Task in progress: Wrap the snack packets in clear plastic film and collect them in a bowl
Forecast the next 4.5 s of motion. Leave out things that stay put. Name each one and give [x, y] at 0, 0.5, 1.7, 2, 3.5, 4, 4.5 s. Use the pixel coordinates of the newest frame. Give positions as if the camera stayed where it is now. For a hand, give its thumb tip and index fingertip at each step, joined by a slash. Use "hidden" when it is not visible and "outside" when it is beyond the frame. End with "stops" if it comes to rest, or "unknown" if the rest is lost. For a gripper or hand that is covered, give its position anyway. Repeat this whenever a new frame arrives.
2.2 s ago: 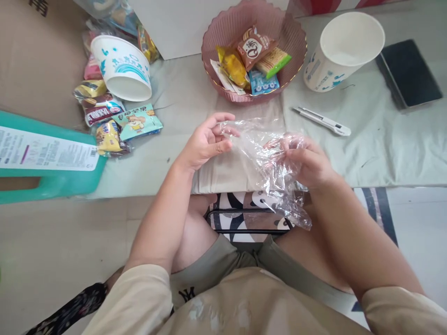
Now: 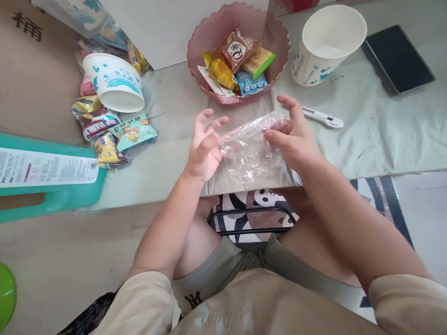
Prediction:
clear plastic film: [251, 149] [249, 133] [270, 135] [283, 114] hidden hidden hidden
teal and blue snack packet bundle: [134, 133] [134, 133] [134, 133] [134, 133] [134, 133] [123, 138] [264, 110]
left hand: [229, 134]/[228, 124] [235, 132]/[228, 132] [271, 127]/[268, 125] [287, 119]/[265, 115] [236, 152]/[225, 161] unknown
right hand: [260, 134]/[273, 100] [258, 137]/[260, 134] [266, 132]/[269, 129] [283, 119]/[291, 109] [275, 144]/[271, 143] [141, 141]/[124, 138] [255, 127]/[239, 123]

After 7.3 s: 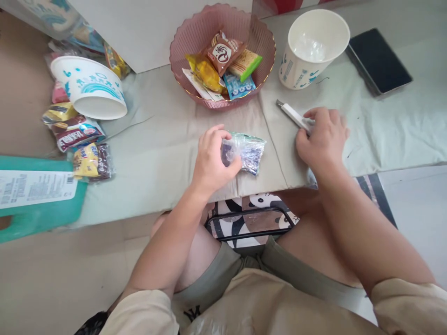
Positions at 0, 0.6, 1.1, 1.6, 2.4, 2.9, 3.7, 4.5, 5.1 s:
clear plastic film: [242, 154] [235, 151] [250, 145] [241, 144] [240, 169] [224, 154] [228, 152] [235, 159] [241, 150]
teal and blue snack packet bundle: [244, 154] [245, 153] [241, 145] [243, 139] [233, 159] [233, 160] [241, 154] [233, 72] [233, 72]
left hand: [234, 158]/[231, 142] [203, 143]/[198, 140] [213, 145]/[206, 132] [215, 162]/[214, 164] [204, 163]/[202, 141] [180, 124]/[181, 134] [205, 136]/[201, 139] [203, 146]/[201, 154] [187, 147]/[177, 143]
right hand: [303, 129]/[304, 118] [275, 147]/[265, 151] [301, 132]/[290, 123] [286, 148]/[286, 154] [263, 157]/[257, 123] [245, 170]/[241, 140] [246, 161]/[247, 134] [251, 76]/[236, 54] [249, 188]/[239, 179]

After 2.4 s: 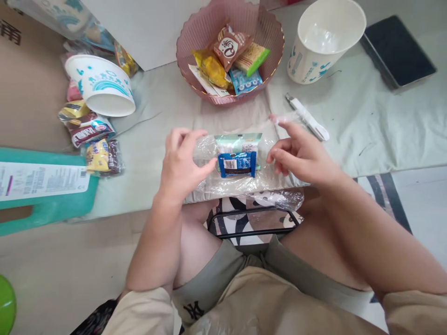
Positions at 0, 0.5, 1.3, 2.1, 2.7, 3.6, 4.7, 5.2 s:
clear plastic film: [244, 166] [228, 150] [232, 148] [240, 155] [246, 147] [234, 144] [242, 143] [242, 143]
teal and blue snack packet bundle: [237, 155] [238, 156] [246, 150] [238, 65] stops
left hand: [208, 159]/[207, 137] [185, 120]/[186, 130] [210, 131]/[206, 135] [208, 142]/[206, 149] [192, 143]/[182, 139] [192, 157]/[186, 164] [199, 137]/[190, 124] [186, 136]/[176, 118]
right hand: [268, 153]/[263, 118] [249, 166]/[246, 136] [251, 157]/[252, 130] [257, 68]/[241, 46] [253, 185]/[243, 176] [280, 187]/[279, 190] [293, 135]/[291, 132] [295, 132]/[298, 117]

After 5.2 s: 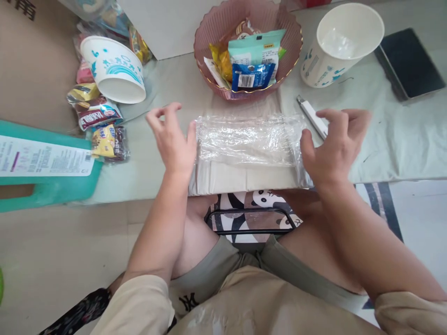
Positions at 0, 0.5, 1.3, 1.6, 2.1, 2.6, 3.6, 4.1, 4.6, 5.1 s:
clear plastic film: [250, 140] [244, 143] [264, 160] [259, 150] [254, 143] [271, 161] [248, 155] [247, 157] [245, 152] [259, 141]
left hand: [195, 129]/[187, 110] [218, 151]/[234, 143] [248, 149]/[236, 124] [253, 140]/[250, 141] [245, 149]/[249, 144] [244, 144]/[240, 144] [231, 135]/[229, 121] [234, 127]/[236, 129] [229, 124]/[226, 125] [250, 143]/[241, 134]
right hand: [304, 133]/[308, 119] [264, 173]/[262, 175] [283, 133]/[289, 126] [287, 140]/[293, 121] [269, 144]/[271, 132] [278, 135]/[280, 134] [280, 145]/[272, 152] [252, 177]/[253, 183] [271, 151]/[272, 142] [272, 144]/[282, 139]

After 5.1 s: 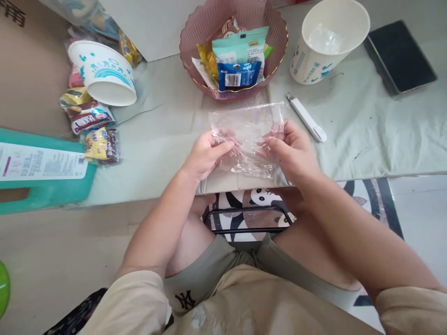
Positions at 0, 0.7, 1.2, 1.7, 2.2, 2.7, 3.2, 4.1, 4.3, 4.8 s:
clear plastic film: [248, 140] [247, 151] [254, 125] [249, 133] [253, 129] outside outside [323, 31] stops
yellow and brown snack packet: [102, 145] [102, 145] [102, 145] [102, 145] [102, 145] [102, 145] [102, 145] [102, 145] [91, 142] [137, 141]
left hand: [237, 142]/[230, 133] [218, 136]/[221, 148] [213, 122]/[202, 121] [245, 137]/[250, 136] [252, 136]/[240, 136] outside [340, 35]/[364, 19] [146, 125]/[145, 131] [126, 136]/[112, 127] [149, 144]/[138, 133]
right hand: [260, 142]/[269, 138] [275, 132]/[271, 149] [264, 139]/[274, 140] [253, 144]/[263, 141] [262, 128]/[268, 126] [317, 85]/[320, 85] [356, 62]/[353, 70] [214, 123]/[216, 127] [195, 131]/[196, 134] [194, 146]/[194, 149]

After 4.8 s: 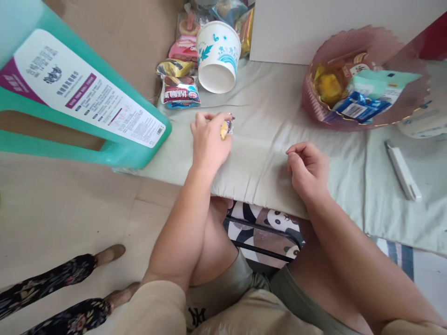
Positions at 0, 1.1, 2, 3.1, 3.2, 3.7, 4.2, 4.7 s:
white utility knife: [403, 171] [414, 157] [359, 178] [434, 174] stops
yellow and brown snack packet: [225, 128] [347, 151] [327, 129] [326, 167] [333, 176] [327, 174] [328, 172] [333, 167]
clear plastic film: [227, 127] [347, 151] [336, 129] [327, 157] [331, 147] [319, 154] [318, 160] [329, 161]
left hand: [234, 135]/[234, 121] [351, 164]/[342, 124] [346, 140]/[308, 110] [323, 141]/[319, 148] [324, 138]/[317, 143] [298, 137]/[300, 138] [288, 133]/[283, 119] [271, 131]/[274, 115]
right hand: [287, 155]/[286, 157] [405, 172]/[405, 171] [353, 182]/[343, 196] [348, 179]/[346, 161] [347, 183]/[346, 161] [330, 189]/[332, 169] [350, 188]/[346, 180] [395, 184]/[410, 190]

